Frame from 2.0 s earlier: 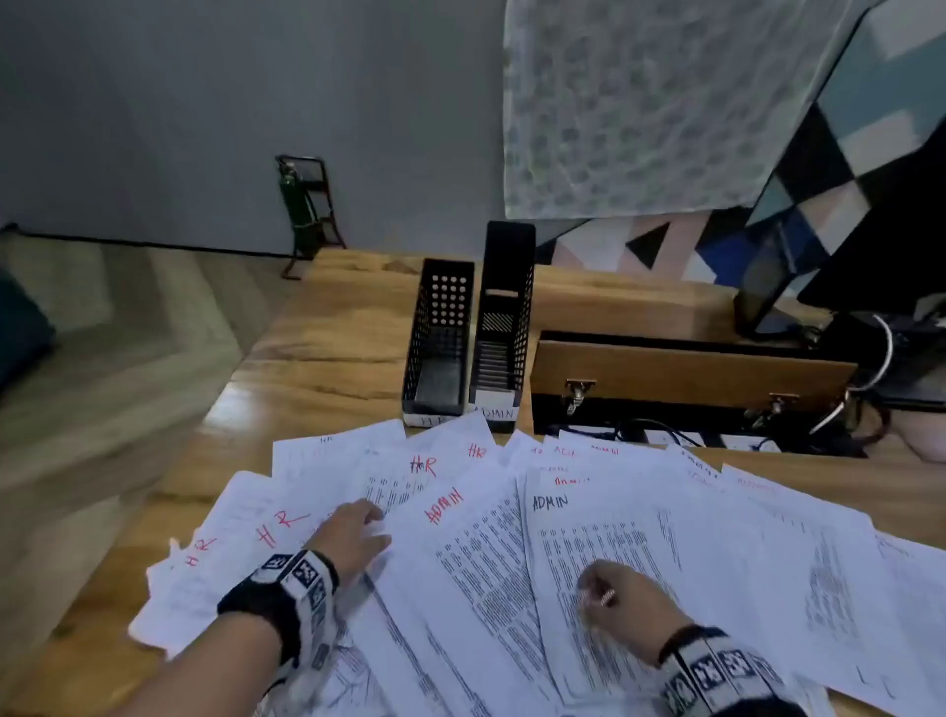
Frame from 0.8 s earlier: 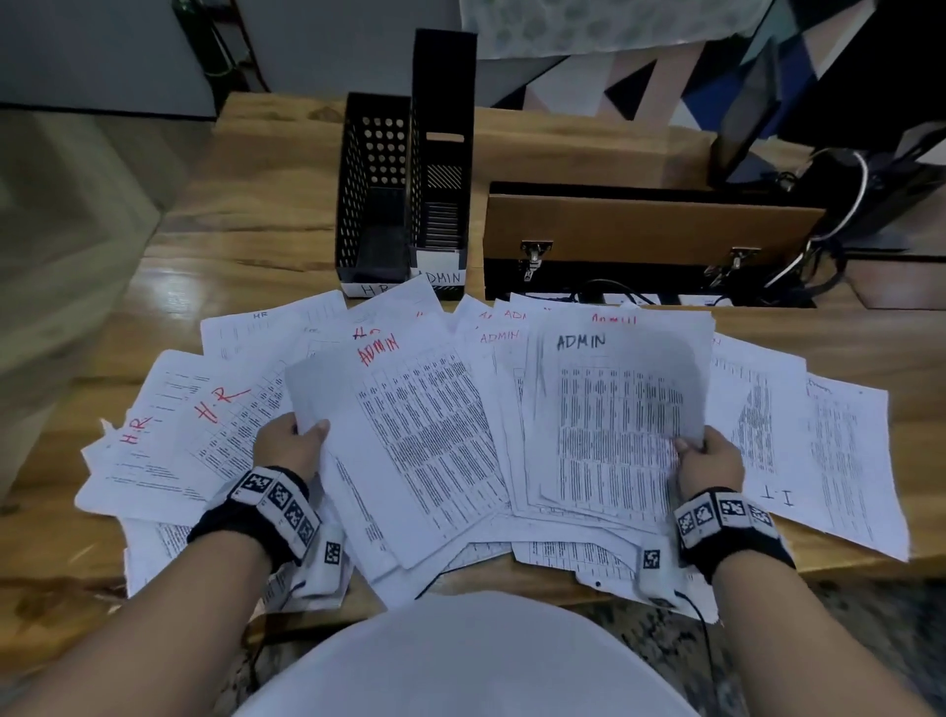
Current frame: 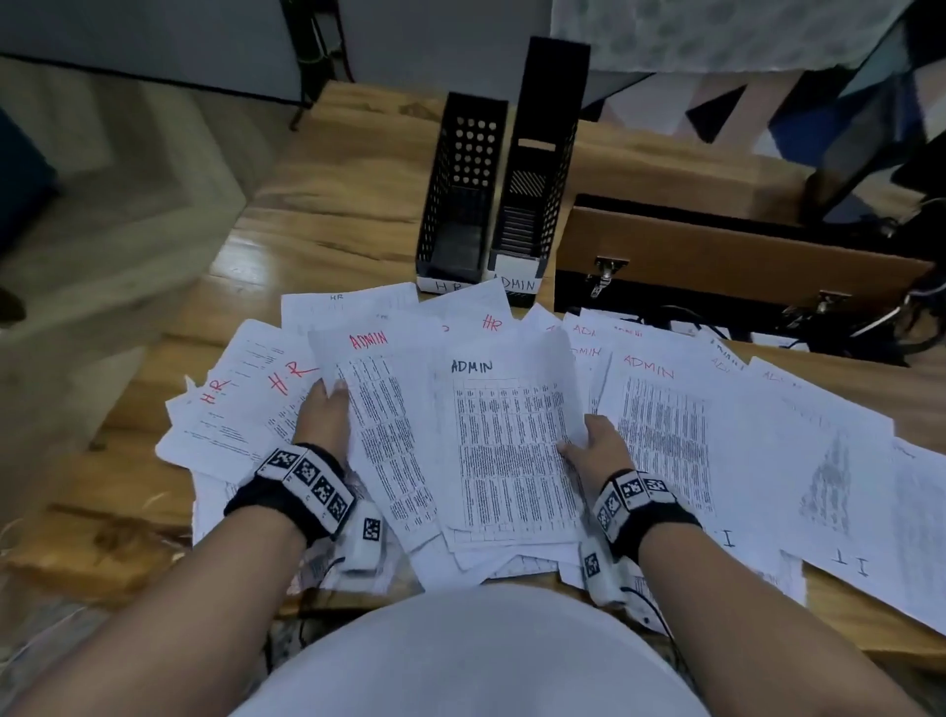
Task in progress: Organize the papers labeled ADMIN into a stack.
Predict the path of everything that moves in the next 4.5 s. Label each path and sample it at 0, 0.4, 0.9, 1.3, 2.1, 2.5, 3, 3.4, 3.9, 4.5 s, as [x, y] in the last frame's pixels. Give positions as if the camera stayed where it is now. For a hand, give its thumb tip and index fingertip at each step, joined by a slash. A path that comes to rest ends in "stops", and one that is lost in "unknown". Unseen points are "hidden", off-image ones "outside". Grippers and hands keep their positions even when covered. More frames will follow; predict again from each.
stack of ADMIN papers: [466, 441] [486, 447] [429, 412] [440, 400] [498, 457] [475, 440] [228, 338] [265, 353] [491, 441] [566, 457]
sheets marked ADMIN and IT: [673, 444] [673, 444] [671, 454] [683, 454] [637, 359] hidden hidden hidden hidden hidden
sheets with red ADMIN heading: hidden hidden [544, 496] [544, 496] hidden hidden [439, 464] [518, 377] hidden hidden
left hand: [342, 377]/[353, 376] [447, 376]/[429, 383] [365, 412]/[368, 415] [399, 404]/[389, 406] [443, 395]/[429, 409] [428, 437]/[418, 427] [248, 414]/[248, 407] [258, 389]/[261, 385] [437, 408]/[429, 418] [513, 426]/[493, 413]
right hand: [558, 440]/[571, 431] [537, 446]/[553, 437] [684, 498]/[765, 512] [759, 502]/[774, 503] [732, 407]/[722, 396] [551, 443]/[553, 445] [497, 468]/[529, 447] [610, 407]/[609, 396] [581, 469]/[567, 453] [648, 429]/[640, 416]

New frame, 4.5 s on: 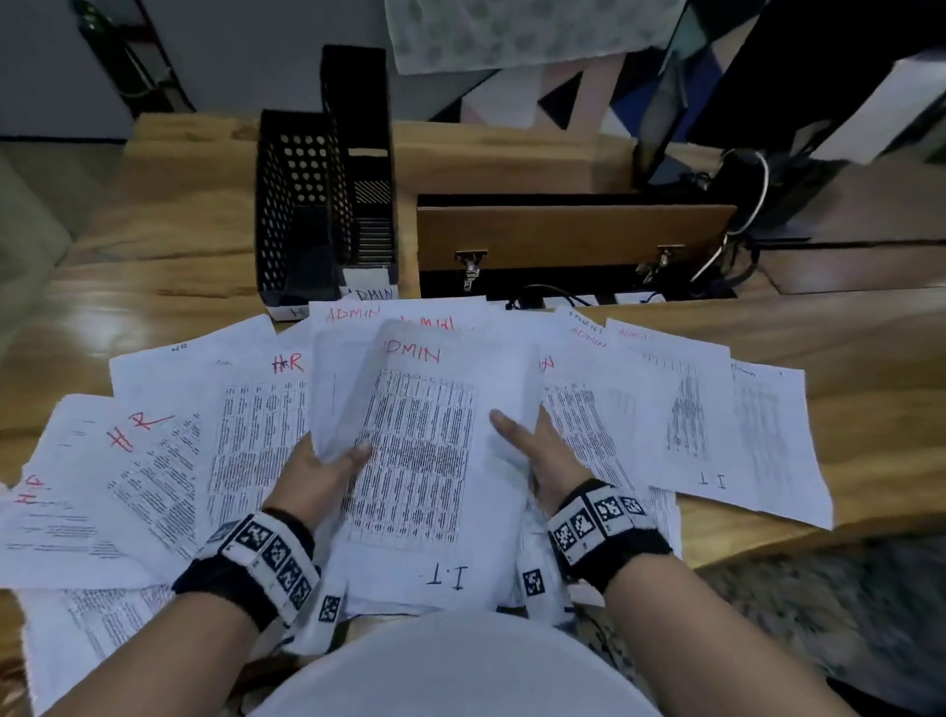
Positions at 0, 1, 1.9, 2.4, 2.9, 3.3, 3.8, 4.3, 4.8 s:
stack of ADMIN papers: [429, 458] [394, 487] [392, 478] [401, 482] [423, 482] [400, 460] [454, 464] [439, 480] [353, 427]
sheets with large red ADMIN heading: [591, 436] [588, 437] [661, 412] [755, 214] hidden hidden hidden hidden hidden
sheets marked ADMIN and IT: [680, 411] [680, 411] [680, 411] [680, 411] [680, 411] [680, 411] [661, 406] [727, 426] [827, 295]
left hand: [375, 440]/[357, 432] [352, 484]/[335, 490] [347, 473]/[333, 484] [353, 456]/[346, 466] [381, 455]/[323, 441] [345, 452]/[329, 453] [397, 456]/[377, 454] [390, 477]/[368, 482] [320, 452]/[304, 467]
right hand: [495, 411]/[506, 398] [626, 450]/[630, 452] [714, 425]/[713, 432] [832, 274]/[855, 261] [460, 477]/[475, 461] [606, 407]/[626, 410] [695, 449]/[727, 450] [749, 462]/[802, 482] [831, 360]/[853, 332]

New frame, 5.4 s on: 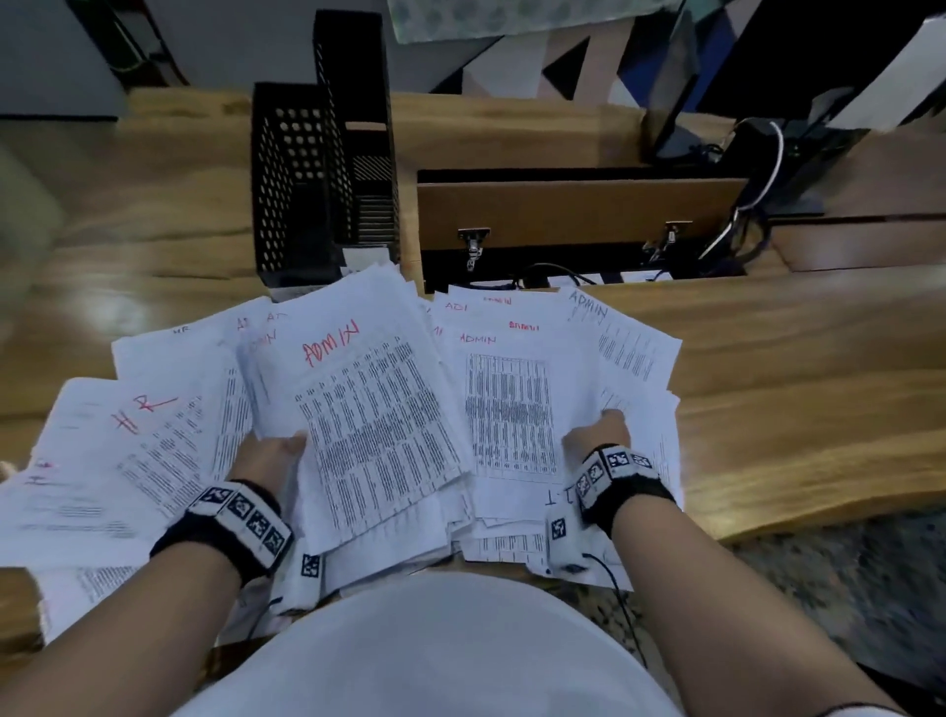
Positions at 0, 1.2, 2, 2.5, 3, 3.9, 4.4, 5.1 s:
stack of ADMIN papers: [362, 421] [391, 449] [373, 443] [363, 452] [353, 454] [350, 455] [360, 454] [357, 449]
sheets marked ADMIN and IT: [514, 417] [590, 196] hidden hidden hidden hidden hidden hidden
sheets marked ADMIN and IT: hidden hidden [492, 332] [489, 330] [485, 337] [611, 374] [717, 150] hidden
left hand: [307, 429]/[295, 442] [339, 452]/[308, 433] [322, 443]/[307, 443] [314, 449]/[292, 464] [312, 449]/[285, 465] [311, 447]/[293, 475] [324, 451]/[300, 452] [326, 452]/[302, 449]
right hand: [587, 428]/[599, 425] [681, 244]/[684, 211] [474, 390]/[497, 384] [475, 393]/[542, 385] [515, 379]/[527, 374] [657, 411]/[666, 409] [774, 228]/[797, 206] [405, 426]/[410, 414]

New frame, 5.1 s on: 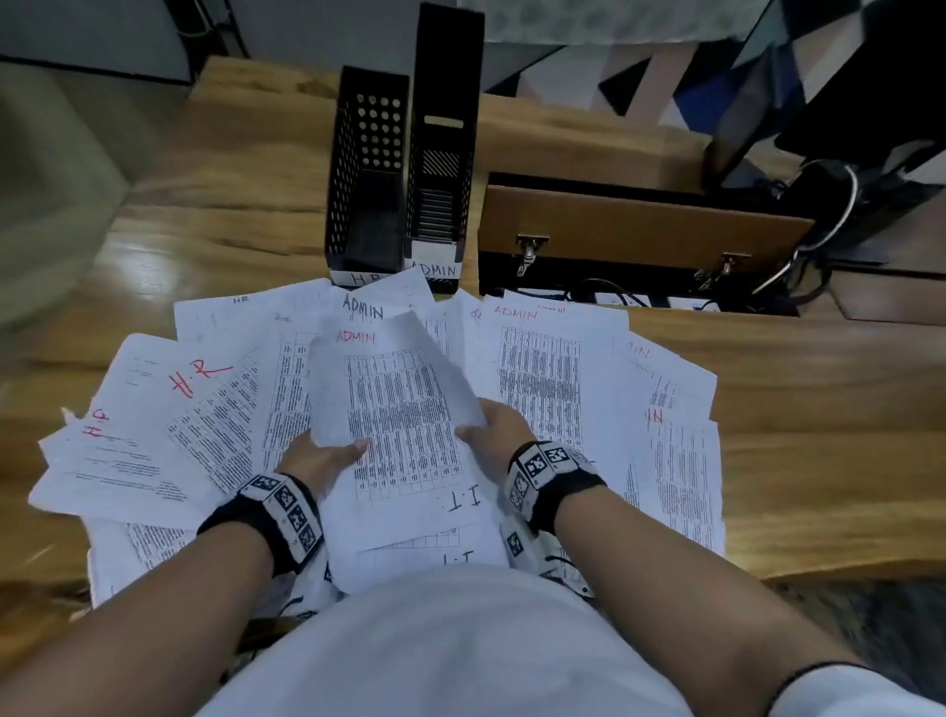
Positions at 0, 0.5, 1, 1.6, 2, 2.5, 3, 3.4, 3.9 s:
stack of ADMIN papers: [406, 441] [358, 405] [351, 407] [396, 432] [399, 438] [414, 430] [406, 424] [396, 420] [405, 420]
sheets marked ADMIN and IT: [542, 377] [539, 392] [605, 408] [548, 441] [611, 261] hidden hidden hidden hidden
left hand: [380, 440]/[350, 433] [337, 422]/[314, 456] [331, 426]/[327, 445] [359, 436]/[340, 436] [361, 430]/[338, 432] [385, 426]/[329, 437] [372, 438]/[352, 437] [363, 434]/[329, 441] [362, 443]/[338, 441]
right hand: [456, 424]/[460, 413] [571, 434]/[620, 430] [691, 450]/[690, 433] [572, 467]/[591, 442] [676, 328]/[694, 297] [480, 437]/[482, 418] [662, 450]/[703, 474] [554, 406]/[599, 416] [630, 418]/[634, 417]

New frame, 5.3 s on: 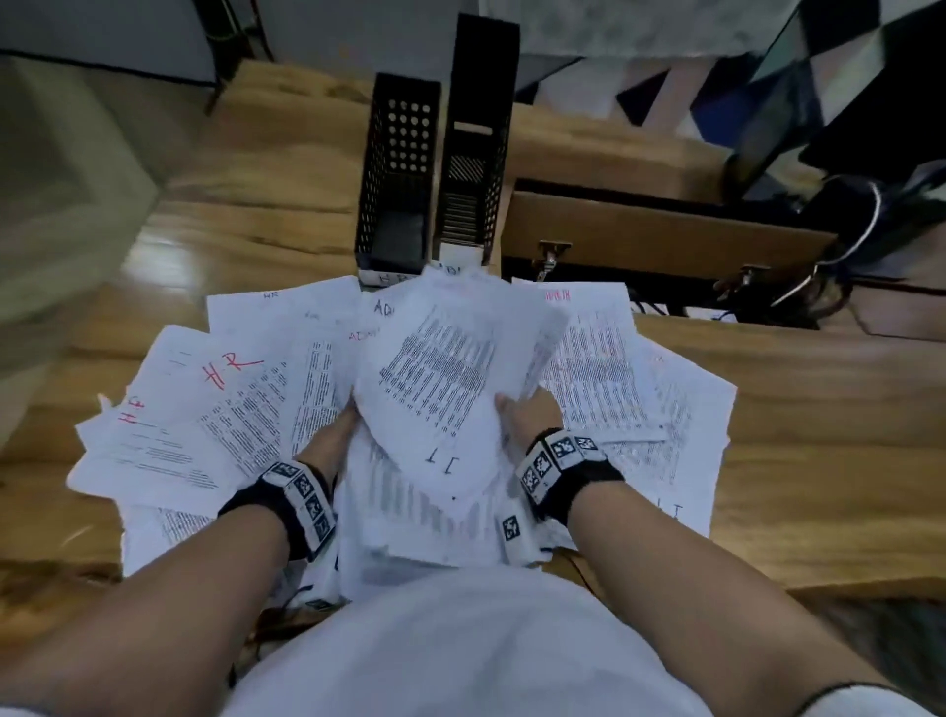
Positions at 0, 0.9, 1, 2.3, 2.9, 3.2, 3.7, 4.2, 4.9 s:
stack of ADMIN papers: [421, 466] [425, 430] [422, 428] [421, 429] [415, 425] [416, 425] [402, 472] [432, 439] [342, 385]
sheets with red ADMIN heading: [599, 362] [599, 362] [599, 362] [657, 437] [690, 422] [798, 332] [496, 351] hidden hidden
left hand: [376, 382]/[383, 409] [400, 432]/[380, 418] [401, 435]/[381, 424] [396, 432]/[364, 427] [387, 431]/[363, 430] [388, 432]/[365, 433] [361, 378]/[360, 400] [379, 404]/[369, 417] [312, 417]/[275, 436]
right hand: [498, 395]/[508, 397] [525, 417]/[521, 401] [513, 417]/[513, 405] [707, 481]/[709, 482] [734, 463]/[734, 457] [852, 396]/[847, 383] [574, 370]/[569, 364] [481, 429]/[505, 420] [559, 459]/[631, 445]

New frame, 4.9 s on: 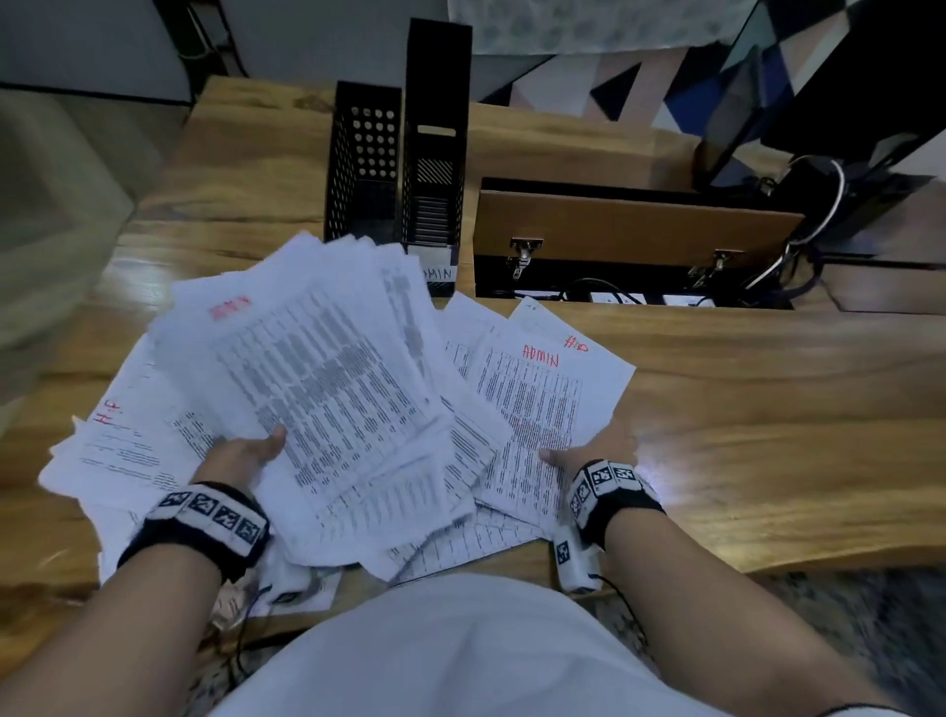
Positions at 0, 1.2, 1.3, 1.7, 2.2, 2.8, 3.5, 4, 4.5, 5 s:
stack of ADMIN papers: [318, 392] [298, 395] [286, 392] [241, 387] [296, 375] [338, 383] [359, 388] [377, 386] [378, 391] [454, 371]
single sheet with red ADMIN heading: [535, 421] [565, 422] [570, 423] [689, 292] [545, 430] [562, 421] [591, 447] [613, 451] [655, 427] [647, 455]
left hand: [288, 425]/[253, 447] [286, 434]/[282, 473] [278, 432]/[277, 464] [248, 429]/[260, 444] [290, 429]/[302, 446] [321, 431]/[336, 438] [346, 429]/[349, 435] [372, 435]/[372, 457] [378, 429]/[379, 456] [433, 410]/[438, 415]
right hand: [538, 453]/[609, 434] [627, 464]/[640, 449] [643, 456]/[642, 443] [743, 363]/[729, 356] [617, 477]/[615, 465] [639, 483]/[622, 468] [652, 461]/[659, 436] [675, 463]/[659, 431] [711, 453]/[698, 448] [685, 458]/[684, 451]

